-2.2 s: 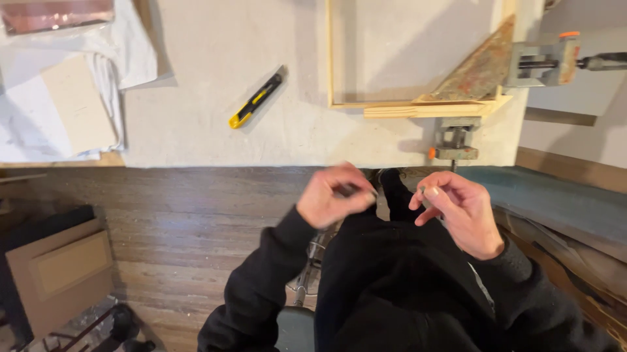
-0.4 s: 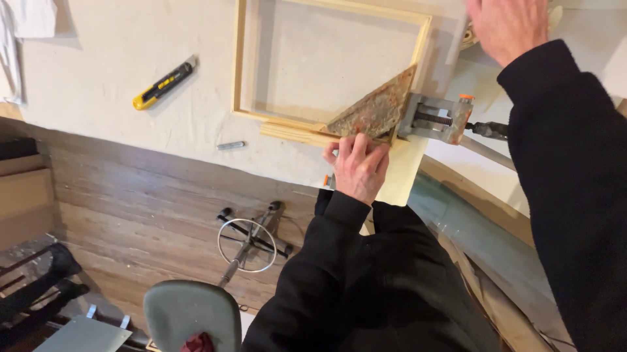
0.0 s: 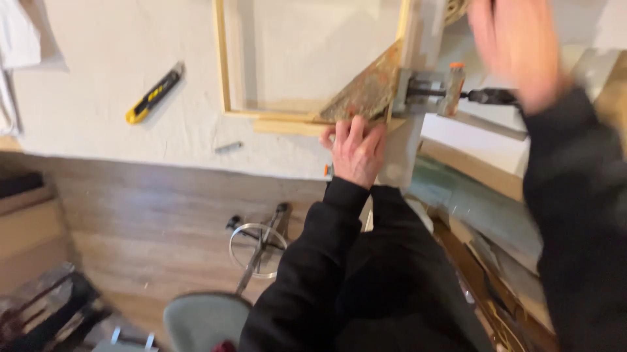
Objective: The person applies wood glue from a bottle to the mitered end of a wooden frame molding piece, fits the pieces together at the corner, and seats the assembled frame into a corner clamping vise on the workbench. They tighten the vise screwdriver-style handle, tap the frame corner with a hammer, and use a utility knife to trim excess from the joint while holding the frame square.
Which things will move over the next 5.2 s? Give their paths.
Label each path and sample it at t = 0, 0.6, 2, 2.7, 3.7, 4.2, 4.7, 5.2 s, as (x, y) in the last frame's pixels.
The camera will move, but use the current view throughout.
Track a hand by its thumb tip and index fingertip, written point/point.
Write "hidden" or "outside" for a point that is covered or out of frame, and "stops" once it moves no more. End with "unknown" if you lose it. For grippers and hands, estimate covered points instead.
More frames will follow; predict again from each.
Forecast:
wooden-handled hammer: hidden (437, 179) (463, 205) (441, 216) (433, 180) (414, 172) (448, 174) outside
left hand: (380, 134)/(381, 134) (384, 139)/(384, 134) (389, 146)/(380, 100) (387, 140)/(378, 81) (383, 135)/(375, 79) (379, 137)/(373, 75) (380, 139)/(373, 80) (325, 193)/(320, 192)
right hand: (465, 23)/(472, 27) (445, 229)/(453, 212) (456, 257)/(469, 235) (438, 259)/(443, 245) (431, 224)/(437, 211) (421, 217)/(429, 210) (446, 222)/(451, 210) outside

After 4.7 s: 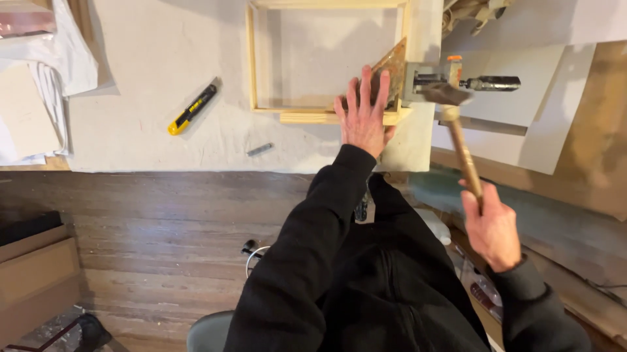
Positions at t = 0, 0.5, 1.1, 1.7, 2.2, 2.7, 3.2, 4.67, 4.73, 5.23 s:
rectangular light wooden frame: (328, 57) (328, 57) (328, 57) (328, 57) (328, 57) (328, 57) (328, 57) (330, 63) (329, 62) outside
wooden-handled hammer: (461, 147) outside outside stops
worn black vise handle: (494, 84) (494, 84) (477, 97) (488, 90) (495, 75) (492, 81) (501, 74) stops
left hand: (393, 132)/(384, 75) (349, 181)/(345, 180) (366, 184)/(357, 199) (378, 204)/(364, 201) (352, 201)/(370, 206) (367, 207)/(361, 202) (386, 148)/(347, 132) (262, 102)/(242, 97) (261, 104)/(245, 97) outside
right hand: (466, 196)/(468, 185) outside (470, 91)/(475, 118) (498, 72)/(492, 101) (491, 90)/(499, 79) (502, 74)/(496, 90) (508, 77)/(507, 57) (407, 7)/(403, 2) (409, 5)/(404, 2) outside

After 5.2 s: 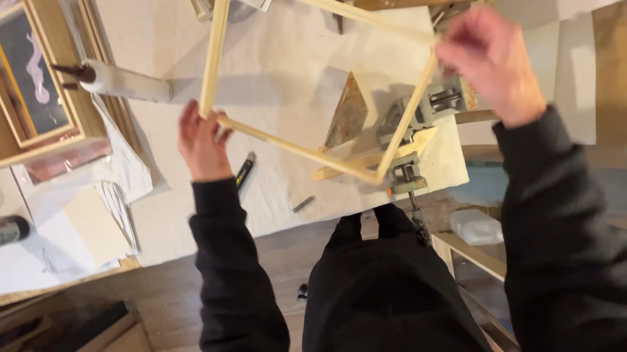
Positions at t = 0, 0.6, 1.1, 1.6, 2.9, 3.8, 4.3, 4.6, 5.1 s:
rectangular light wooden frame: (318, 76) (330, 85) (338, 107) (344, 109) (332, 109) stops
yellow and black utility knife: (243, 173) hidden hidden hidden (428, 215) (441, 181) (446, 175) (440, 184) (447, 185)
short mitered wood strip: (370, 160) (370, 160) (370, 160) (370, 160) (370, 160) (360, 166) (359, 163) (357, 169) (356, 171)
left hand: (213, 117)/(200, 102) outside (378, 39)/(384, 31) (294, 85)/(289, 62) (430, 220)/(419, 205) (388, 175)/(397, 160) stops
right hand: (439, 55)/(442, 51) (310, 182)/(316, 149) (311, 173)/(306, 152) (316, 211)/(306, 202) (428, 206)/(414, 177) (435, 166)/(430, 150) (428, 162)/(424, 150) (427, 161)/(424, 149) (430, 167)/(426, 155)

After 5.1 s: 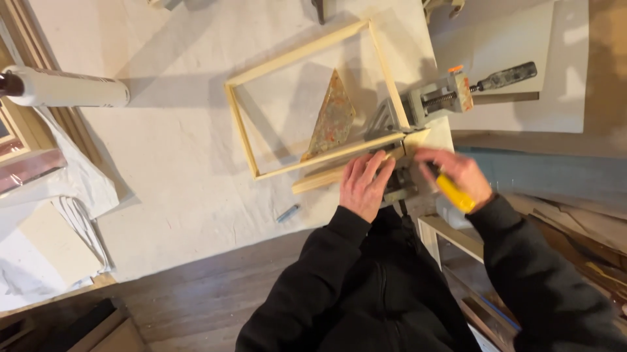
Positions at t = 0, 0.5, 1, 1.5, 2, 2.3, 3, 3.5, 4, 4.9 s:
yellow and black utility knife: (446, 183) (456, 179) (474, 187) (341, 222) (217, 241) (212, 224) stops
rusty triangular plate: (333, 117) (333, 117) (333, 117) (333, 117) (333, 117) (333, 117) (333, 117) (333, 117) (358, 102) (385, 117)
left hand: (381, 174)/(391, 156) (381, 173)/(391, 155) (396, 199)/(389, 177) (244, 274)/(249, 273) (224, 316)/(243, 323) (230, 258)/(247, 254) (255, 170)/(248, 155) (264, 167)/(252, 152) (337, 121)/(333, 98) (365, 128)/(367, 102)
right hand: (427, 163)/(422, 151) (426, 163)/(424, 153) (445, 186)/(443, 179) (320, 241)/(316, 237) (226, 238)/(210, 238) (269, 189)/(253, 170) (394, 67)/(395, 43) (395, 75)/(398, 51) (393, 63)/(397, 44) (393, 65)/(396, 48)

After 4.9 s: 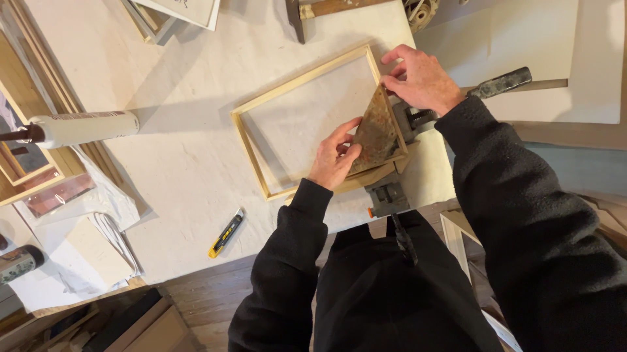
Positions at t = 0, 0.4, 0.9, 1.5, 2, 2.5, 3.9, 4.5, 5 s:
rectangular light wooden frame: (319, 123) (317, 121) (310, 126) (305, 128) (309, 128) stops
rusty triangular plate: (377, 132) (370, 141) (360, 152) (359, 151) (363, 146) (363, 141) (367, 117) stops
short mitered wood strip: (364, 178) (364, 178) (346, 182) (344, 183) (351, 179) (357, 175) (365, 166) stops
left hand: (358, 144)/(359, 118) (345, 170)/(333, 137) (318, 198)/(320, 174) (320, 201)/(322, 178) (324, 199)/(333, 188) (350, 194)/(367, 177) (365, 184)/(366, 176) stops
right hand: (385, 79)/(388, 60) (375, 127)/(365, 104) (374, 172)/(337, 152) (369, 167)/(344, 147) (372, 160)/(352, 144) (371, 155)/(353, 142) (410, 240)/(389, 241) (407, 248)/(405, 234) (412, 235)/(391, 240)

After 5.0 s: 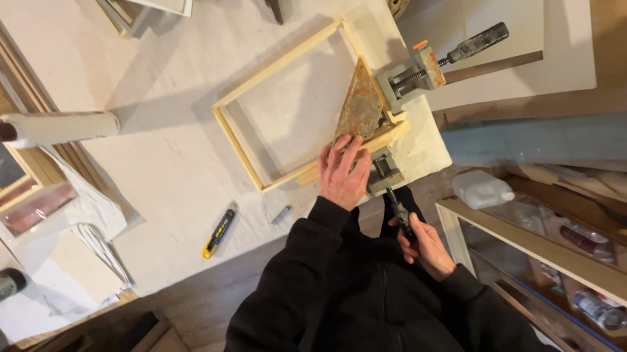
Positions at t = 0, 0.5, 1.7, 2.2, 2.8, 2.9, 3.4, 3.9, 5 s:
short mitered wood strip: (364, 149) (359, 124) (386, 103) stops
left hand: (367, 162)/(366, 155) (395, 153)/(392, 122) (396, 142)/(394, 113) (396, 144)/(395, 116) (398, 144)/(397, 116) (398, 145)/(396, 118) (398, 146)/(396, 120) (398, 146)/(397, 120) (390, 144)/(390, 119)
right hand: (417, 216)/(396, 225) (383, 30)/(372, 5) (410, 36)/(391, 8) (474, 42)/(467, 40) (485, 36)/(472, 45) (489, 46)/(477, 36) (487, 39)/(484, 38) (476, 37)/(473, 51) (432, 209)/(409, 220)

